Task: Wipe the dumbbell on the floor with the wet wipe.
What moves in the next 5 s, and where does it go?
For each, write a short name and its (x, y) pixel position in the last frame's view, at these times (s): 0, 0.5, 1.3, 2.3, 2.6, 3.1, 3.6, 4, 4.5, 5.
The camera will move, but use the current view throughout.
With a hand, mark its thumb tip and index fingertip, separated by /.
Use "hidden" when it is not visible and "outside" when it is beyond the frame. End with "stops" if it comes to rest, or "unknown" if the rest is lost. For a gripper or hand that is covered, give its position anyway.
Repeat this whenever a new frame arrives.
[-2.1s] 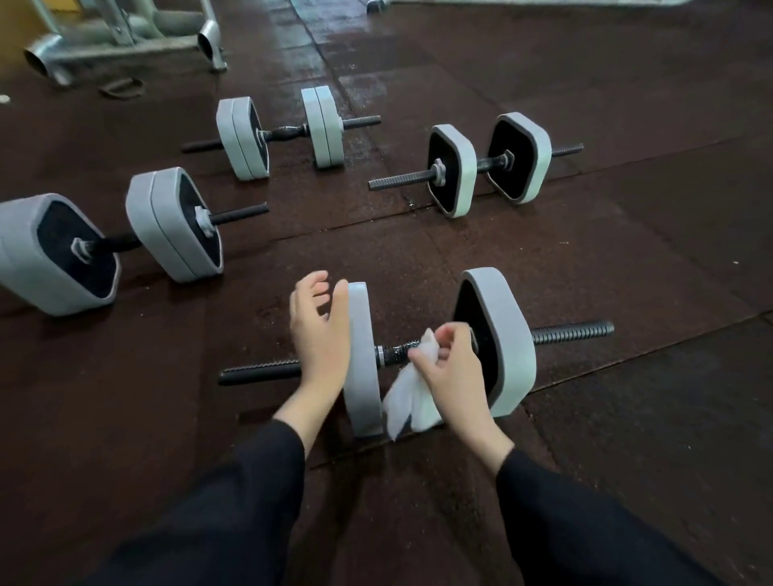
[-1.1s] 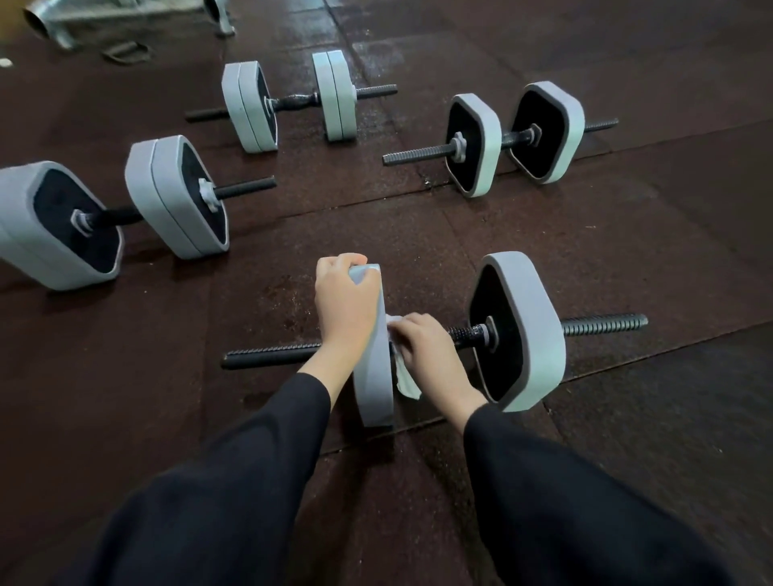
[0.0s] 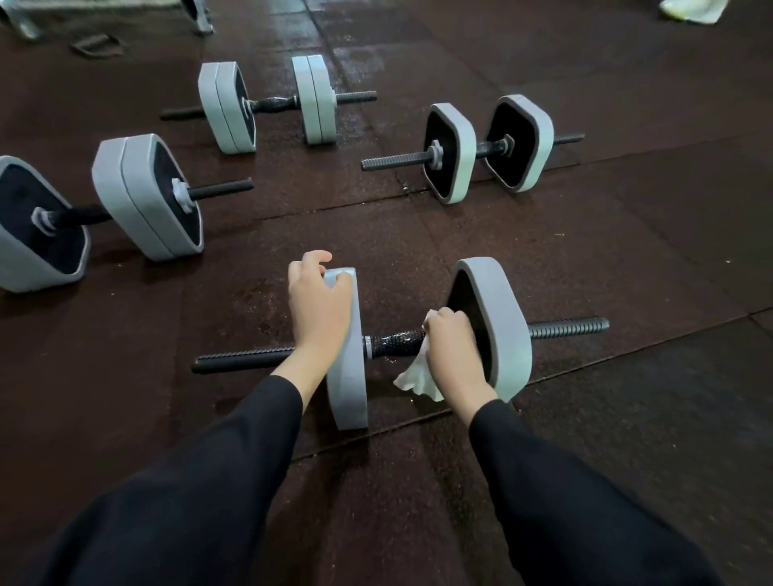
white wet wipe: (418, 372) (421, 363) (398, 360) (375, 354) (404, 368) (458, 321) (330, 280) hidden outside outside
left hand: (332, 271)/(328, 251) (335, 274)/(329, 253) (336, 272)/(328, 249) (336, 272)/(327, 247) (337, 274)/(327, 249) (340, 274)/(329, 250) (218, 233)/(200, 215) unknown
right hand: (432, 332)/(421, 321) (437, 337)/(440, 328) (419, 361)/(396, 334) (393, 360)/(374, 337) (423, 340)/(424, 347) (438, 359)/(449, 363) (337, 218)/(335, 232) unknown

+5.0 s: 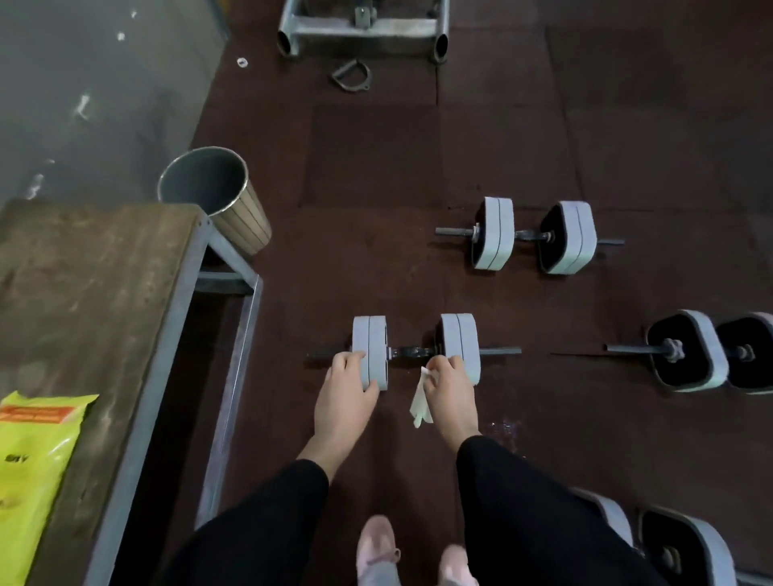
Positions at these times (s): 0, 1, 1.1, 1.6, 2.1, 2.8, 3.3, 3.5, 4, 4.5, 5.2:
white wet wipe: (420, 400) (399, 346) (397, 343) (391, 352) (389, 362) (389, 357) (408, 357) (402, 358) (410, 363) (413, 368) (416, 357)
left hand: (374, 373)/(362, 344) (381, 326)/(379, 316) stops
right hand: (432, 372)/(429, 371) (393, 344)/(391, 348) (391, 351)/(389, 347) (392, 357)/(391, 355) (391, 348)/(387, 343) (394, 352)/(390, 350) (428, 360)/(422, 357) (416, 346)/(410, 340) (428, 354)/(424, 348) (425, 346)/(423, 342) (422, 352)/(423, 350)

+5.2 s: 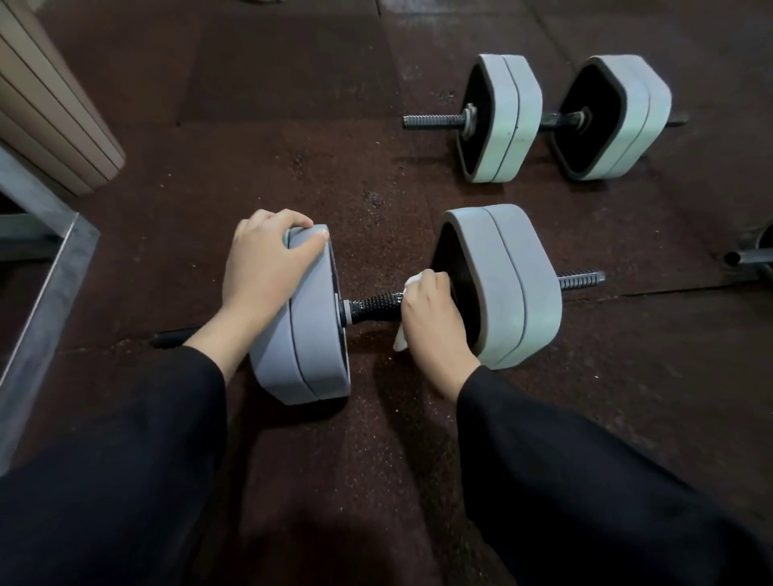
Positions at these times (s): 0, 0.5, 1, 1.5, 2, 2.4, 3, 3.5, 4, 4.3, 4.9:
white wet wipe: (405, 317) (359, 308) (365, 302) (387, 309) (409, 316) (379, 315) (347, 306) (398, 331) (509, 203) (569, 193) hidden
left hand: (321, 224)/(313, 217) (322, 226)/(313, 219) (321, 227)/(314, 222) (337, 232)/(314, 221) (341, 234)/(314, 221) (340, 234)/(313, 220) (337, 233)/(312, 219) (345, 237)/(314, 220) (337, 238)/(293, 214) (343, 237)/(260, 211) (338, 275)/(250, 222)
right hand: (416, 300)/(416, 301) (373, 321)/(357, 304) (381, 336)/(371, 319) (424, 306)/(419, 313) (426, 319)/(418, 311) (392, 322)/(383, 309) (360, 306)/(350, 306) (421, 275)/(423, 264) (555, 192)/(537, 165) (484, 206)/(541, 229) (469, 261)/(534, 245)

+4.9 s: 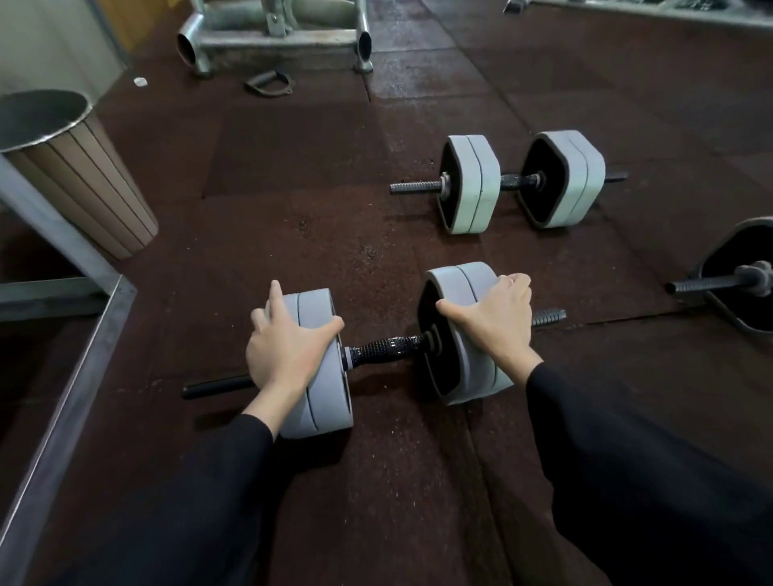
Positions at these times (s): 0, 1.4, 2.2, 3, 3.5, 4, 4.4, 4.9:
white wet wipe: hidden hidden (592, 476) (373, 419) (374, 443) (378, 424) (406, 411) (377, 432)
dumbbell with four grey plates: (389, 349) (411, 441) (411, 432) stops
left hand: (338, 314)/(270, 276) (376, 554)/(293, 521) (340, 533)/(261, 493) (316, 399)/(307, 388) (313, 401)/(307, 389) stops
right hand: (440, 299)/(492, 284) (479, 506)/(562, 465) (544, 494)/(591, 455) (379, 425)/(371, 418) (379, 434)/(368, 422) (394, 427)/(375, 420) (420, 409)/(407, 408) (382, 470)/(371, 445)

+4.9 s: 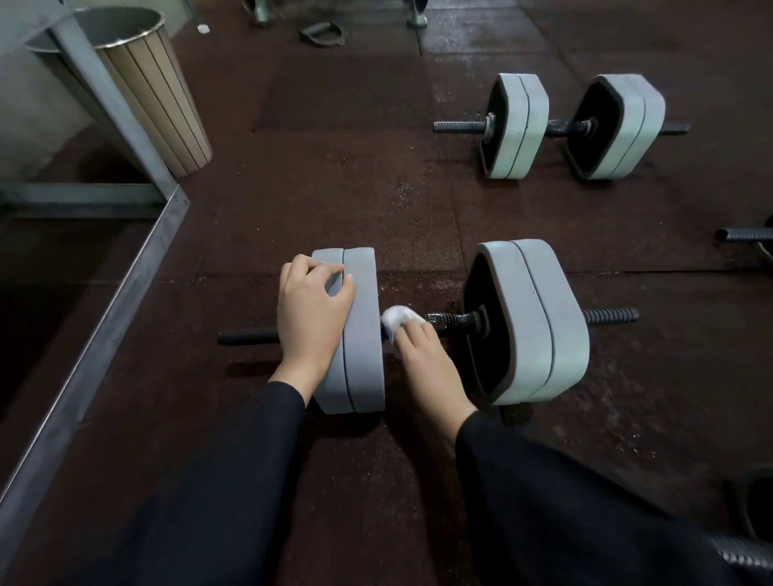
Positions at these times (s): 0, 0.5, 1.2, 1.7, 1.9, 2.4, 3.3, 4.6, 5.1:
white wet wipe: (399, 321) (410, 319) (432, 310) (451, 314) (437, 314) (398, 314) (455, 314) hidden (592, 229)
left hand: (343, 270)/(340, 265) (343, 269)/(340, 263) (342, 268)/(341, 264) (343, 270)/(342, 266) (342, 270)/(341, 266) (343, 268)/(341, 266) (343, 269)/(340, 265) (343, 270)/(341, 266) (365, 280)/(344, 265)
right hand: (400, 354)/(392, 335) (424, 348)/(413, 343) (427, 327)/(417, 312) (456, 325)/(458, 316) (459, 313)/(454, 307) (415, 321)/(401, 336) (467, 342)/(455, 338) (451, 307)/(446, 308) (646, 209)/(656, 212)

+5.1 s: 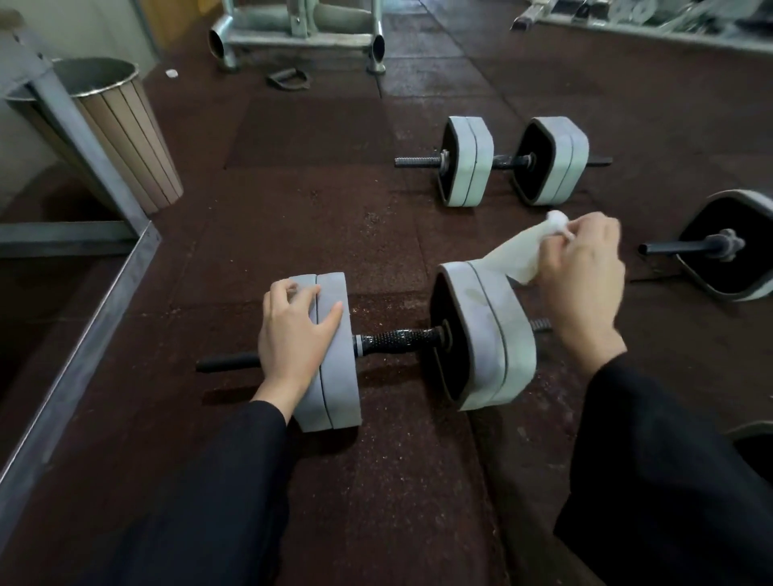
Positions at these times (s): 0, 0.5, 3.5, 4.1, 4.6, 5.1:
white wet wipe: (525, 248) hidden hidden (530, 406) (384, 350) (378, 329)
left hand: (337, 301)/(317, 289) (367, 349)/(303, 307) unknown
right hand: (563, 230)/(572, 232) (502, 316)/(523, 310) unknown

